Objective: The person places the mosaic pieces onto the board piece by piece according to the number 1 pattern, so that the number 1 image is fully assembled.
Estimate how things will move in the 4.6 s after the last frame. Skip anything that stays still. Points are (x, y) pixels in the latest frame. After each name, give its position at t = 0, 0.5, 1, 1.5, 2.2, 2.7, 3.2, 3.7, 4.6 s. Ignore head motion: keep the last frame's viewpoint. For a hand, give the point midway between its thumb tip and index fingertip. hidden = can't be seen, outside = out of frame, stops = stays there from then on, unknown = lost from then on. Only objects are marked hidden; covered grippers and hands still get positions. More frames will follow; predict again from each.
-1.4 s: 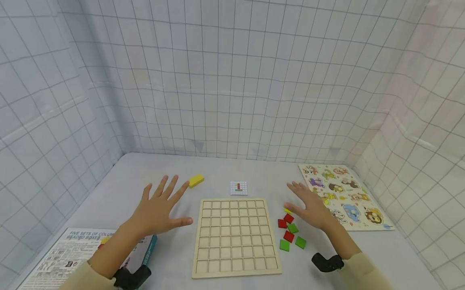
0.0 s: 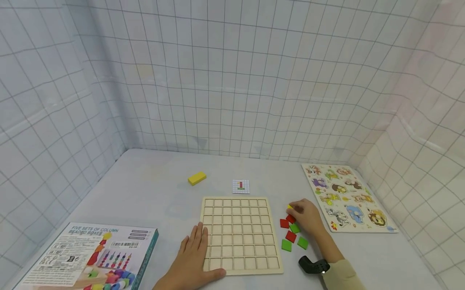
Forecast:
small yellow triangular tile: (290, 208) (290, 207) (285, 206) (274, 203) (252, 203) (239, 205) (229, 210) stops
right hand: (281, 208) (280, 207) (277, 205) (266, 202) (244, 202) (232, 204) (222, 208) (220, 208) (217, 209)

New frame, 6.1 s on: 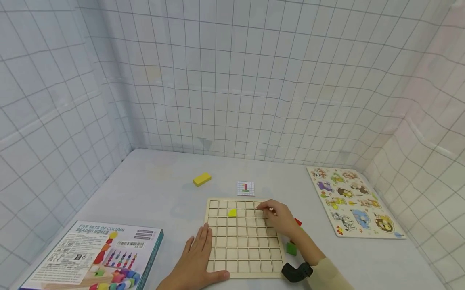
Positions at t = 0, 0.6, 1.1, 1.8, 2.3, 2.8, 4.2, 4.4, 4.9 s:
red square tile: (298, 222) (298, 222) (298, 222) (296, 221) (296, 220) (286, 216) (243, 212) stops
right hand: (253, 209) (273, 211) (288, 212) (286, 221) (289, 215) (278, 211) (233, 207) stops

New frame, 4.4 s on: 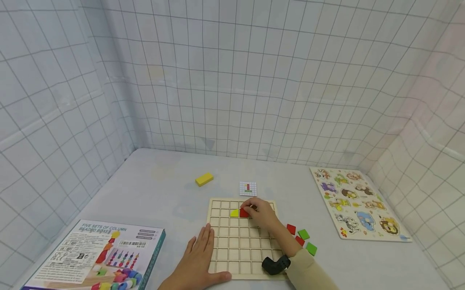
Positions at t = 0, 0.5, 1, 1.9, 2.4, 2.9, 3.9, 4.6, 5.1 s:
red square tile: (291, 230) (291, 230) (291, 230) (291, 230) (291, 230) (290, 229) (286, 227) (275, 223) (263, 219)
right hand: (235, 207) (235, 209) (240, 209) (274, 217) (279, 221) (280, 226) (276, 221) (264, 217) (253, 214)

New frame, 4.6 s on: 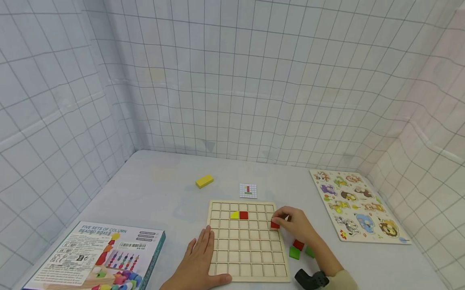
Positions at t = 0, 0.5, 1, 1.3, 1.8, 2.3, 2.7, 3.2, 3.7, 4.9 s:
red square tile: (275, 225) (263, 221) (253, 221) (247, 222) (243, 225) stops
right hand: (264, 219) (253, 216) (242, 217) (237, 218) (233, 219) (233, 220) (233, 221) (234, 221) (234, 223) (260, 224)

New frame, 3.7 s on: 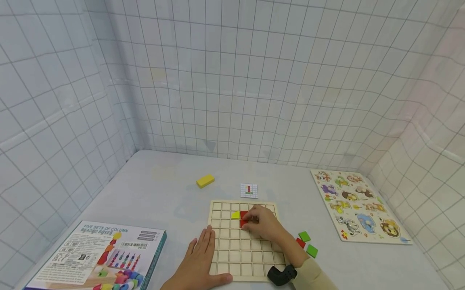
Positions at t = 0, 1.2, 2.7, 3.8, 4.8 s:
right hand: (234, 223) (261, 224) (293, 233) stops

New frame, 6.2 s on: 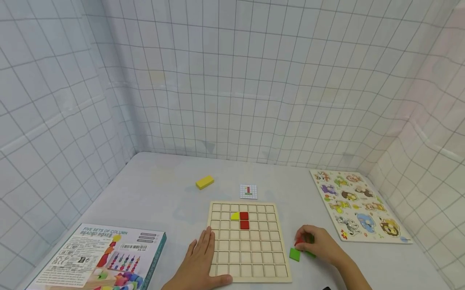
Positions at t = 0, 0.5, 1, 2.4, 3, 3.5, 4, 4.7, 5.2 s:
red square tile: (299, 241) (294, 244) (277, 239) (245, 234) stops
right hand: (287, 242) (282, 238) (269, 235) (237, 233) (237, 234) (238, 234) (247, 233) (272, 229) (291, 227)

